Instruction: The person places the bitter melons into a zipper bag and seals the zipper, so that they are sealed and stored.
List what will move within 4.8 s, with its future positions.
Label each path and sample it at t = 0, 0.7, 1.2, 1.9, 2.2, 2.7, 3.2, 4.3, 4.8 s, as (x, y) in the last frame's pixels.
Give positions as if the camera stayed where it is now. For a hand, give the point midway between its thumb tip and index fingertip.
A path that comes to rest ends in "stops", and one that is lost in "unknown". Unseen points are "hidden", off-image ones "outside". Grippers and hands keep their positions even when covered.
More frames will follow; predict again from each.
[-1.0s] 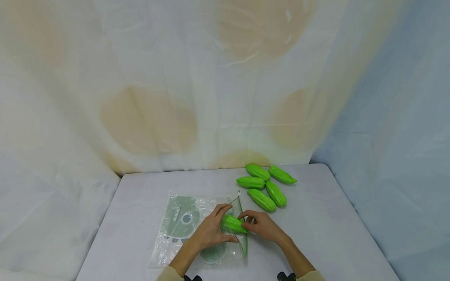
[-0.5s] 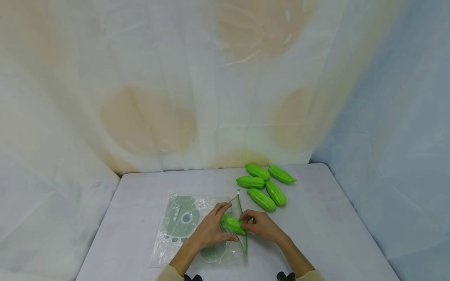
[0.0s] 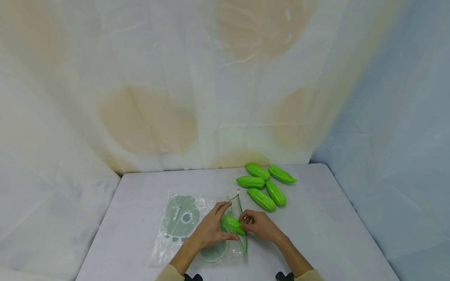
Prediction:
right hand: (240, 224) (241, 221) (240, 221) (239, 221) (239, 221) (239, 221) (241, 219) (257, 205) (263, 201)

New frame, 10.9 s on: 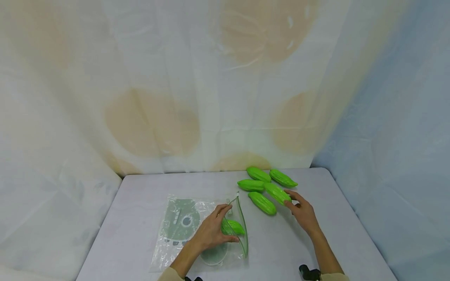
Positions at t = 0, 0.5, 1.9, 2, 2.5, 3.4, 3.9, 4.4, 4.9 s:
green bitter melon: (277, 194) (275, 194) (265, 202) (265, 203) (262, 206) (257, 214) (255, 217) (254, 220) (251, 223)
right hand: (285, 195) (283, 195) (278, 201) (277, 202) (273, 204) (268, 210) (265, 212) (264, 215) (260, 218)

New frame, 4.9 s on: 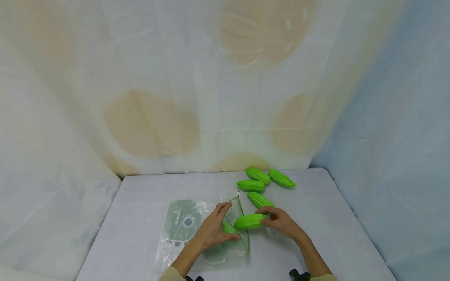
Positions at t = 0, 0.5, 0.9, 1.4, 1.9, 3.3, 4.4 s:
green bitter melon: (229, 232) (227, 241) (225, 244) (224, 245) (221, 247) (211, 254) (211, 256)
green bitter melon: (251, 222) (244, 225) (242, 226) (240, 226) (238, 226) (233, 224) (230, 227)
right hand: (259, 216) (253, 219) (251, 220) (250, 220) (249, 221) (247, 219) (243, 223)

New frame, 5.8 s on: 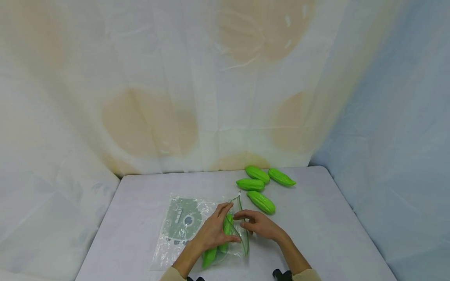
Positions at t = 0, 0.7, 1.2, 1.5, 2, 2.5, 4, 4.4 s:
right hand: (238, 219) (244, 217) (255, 205) (261, 199) (266, 197) stops

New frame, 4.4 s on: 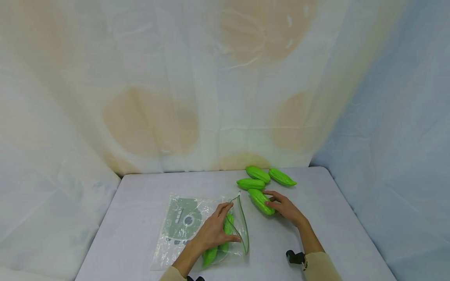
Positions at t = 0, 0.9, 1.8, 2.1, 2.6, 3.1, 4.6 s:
green bitter melon: (262, 202) (261, 204) (260, 206) (259, 207) (257, 210) (252, 215) (245, 221)
right hand: (265, 198) (264, 199) (263, 202) (263, 203) (261, 205) (256, 210) (250, 217)

